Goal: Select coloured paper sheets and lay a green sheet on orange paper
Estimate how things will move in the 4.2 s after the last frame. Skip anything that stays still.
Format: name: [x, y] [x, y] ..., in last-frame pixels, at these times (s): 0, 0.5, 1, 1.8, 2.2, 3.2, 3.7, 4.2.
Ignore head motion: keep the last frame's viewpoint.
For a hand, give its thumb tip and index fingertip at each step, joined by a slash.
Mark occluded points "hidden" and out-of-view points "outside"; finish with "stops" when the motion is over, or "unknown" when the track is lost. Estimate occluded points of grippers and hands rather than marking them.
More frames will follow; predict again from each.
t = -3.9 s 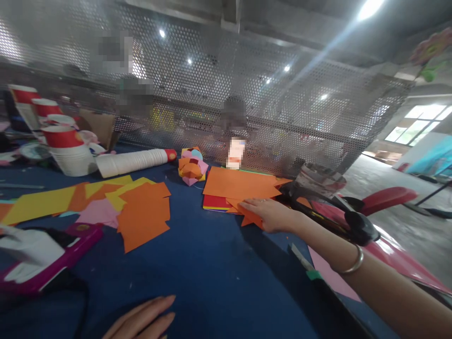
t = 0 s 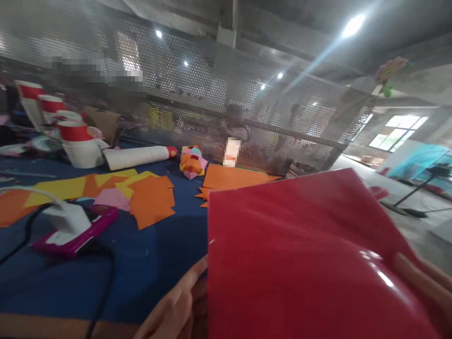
red-topped stack of coloured paper: [304, 264] [259, 270] [269, 303] [219, 325] [227, 329] outside outside outside
clear plastic wrapper: [304, 264] [259, 270] [269, 303] [219, 325] [227, 329] outside outside outside
left hand: [187, 276]/[209, 256] [185, 282]/[187, 248] [189, 306]/[196, 263] [232, 245]/[234, 254] [223, 259]/[220, 275] [199, 287]/[221, 305] outside/[211, 327] [182, 338]/outside

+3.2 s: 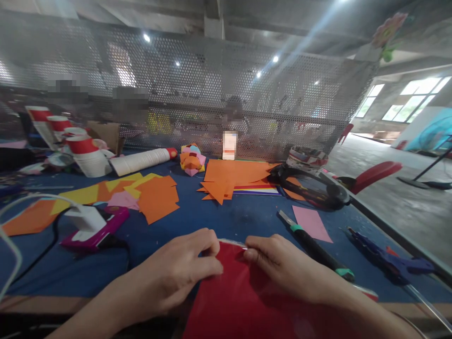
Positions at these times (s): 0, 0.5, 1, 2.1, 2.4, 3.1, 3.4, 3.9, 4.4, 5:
red-topped stack of coloured paper: [240, 306] [251, 310] [248, 311] [243, 313] [260, 310] [259, 300] [253, 302] [251, 300] [255, 299] [252, 297]
clear plastic wrapper: [240, 306] [251, 310] [248, 311] [243, 313] [256, 307] [255, 298] [249, 299] [248, 300] [251, 297] [246, 296]
left hand: [200, 263]/[219, 275] [199, 308]/[213, 294] [187, 303]/[193, 320] [209, 289]/[206, 305] [196, 306]/[200, 302] [196, 249]/[197, 253] [193, 261]/[188, 271] [189, 272]/[183, 282] [176, 296]/[171, 297] [145, 314]/[140, 326]
right hand: [242, 249]/[257, 268] [245, 244]/[258, 265] [247, 246]/[257, 269] [250, 264]/[265, 289] [262, 238]/[276, 263] [242, 210]/[252, 218] [224, 226]/[244, 227] stops

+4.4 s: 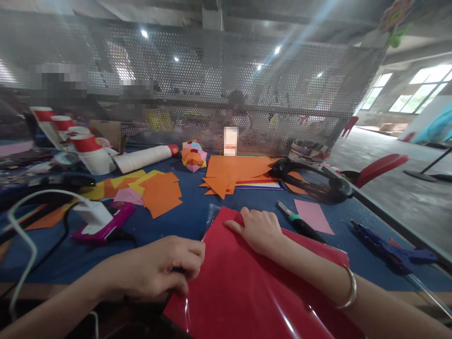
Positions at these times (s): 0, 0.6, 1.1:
left hand: [182, 284]/[177, 284] [154, 299]/[149, 310] [186, 254]/[189, 252]
right hand: [226, 221]/[245, 221] [226, 219]/[244, 221] [233, 211]/[249, 219]

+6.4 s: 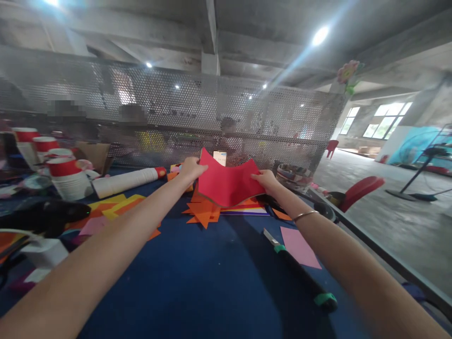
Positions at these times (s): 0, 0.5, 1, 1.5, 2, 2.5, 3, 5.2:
red-topped stack of coloured paper: [227, 184] [229, 188] [230, 191] [222, 193] [219, 191] [215, 192] stops
red paper sheet: hidden hidden hidden hidden [223, 189] [218, 187] [228, 156] [235, 204]

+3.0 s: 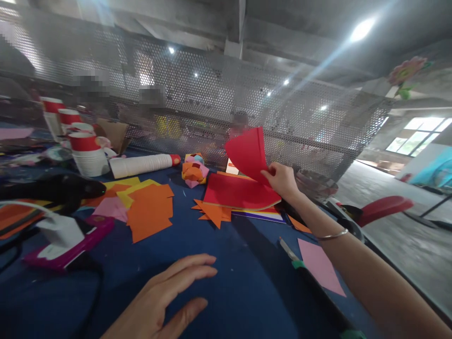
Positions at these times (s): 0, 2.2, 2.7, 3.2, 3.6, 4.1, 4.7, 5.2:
red paper sheet: [249, 154] [256, 209] [239, 241] [219, 278] stops
right hand: [260, 172]/[264, 169] [258, 240]/[245, 235] unknown

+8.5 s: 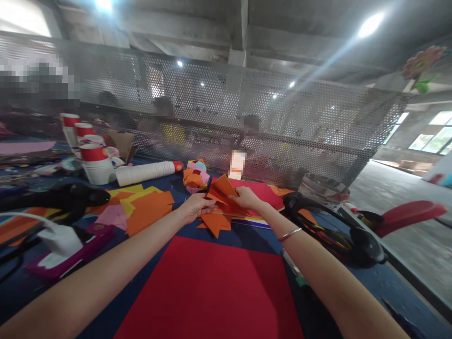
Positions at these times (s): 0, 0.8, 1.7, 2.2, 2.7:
red-topped stack of coloured paper: [247, 193] [244, 193] [246, 173] [247, 184] [249, 194]
orange paper sheet: hidden hidden [229, 216] [213, 252] [189, 310]
right hand: [228, 200]/[230, 195] [226, 206]/[227, 199] [242, 177]/[245, 172] unknown

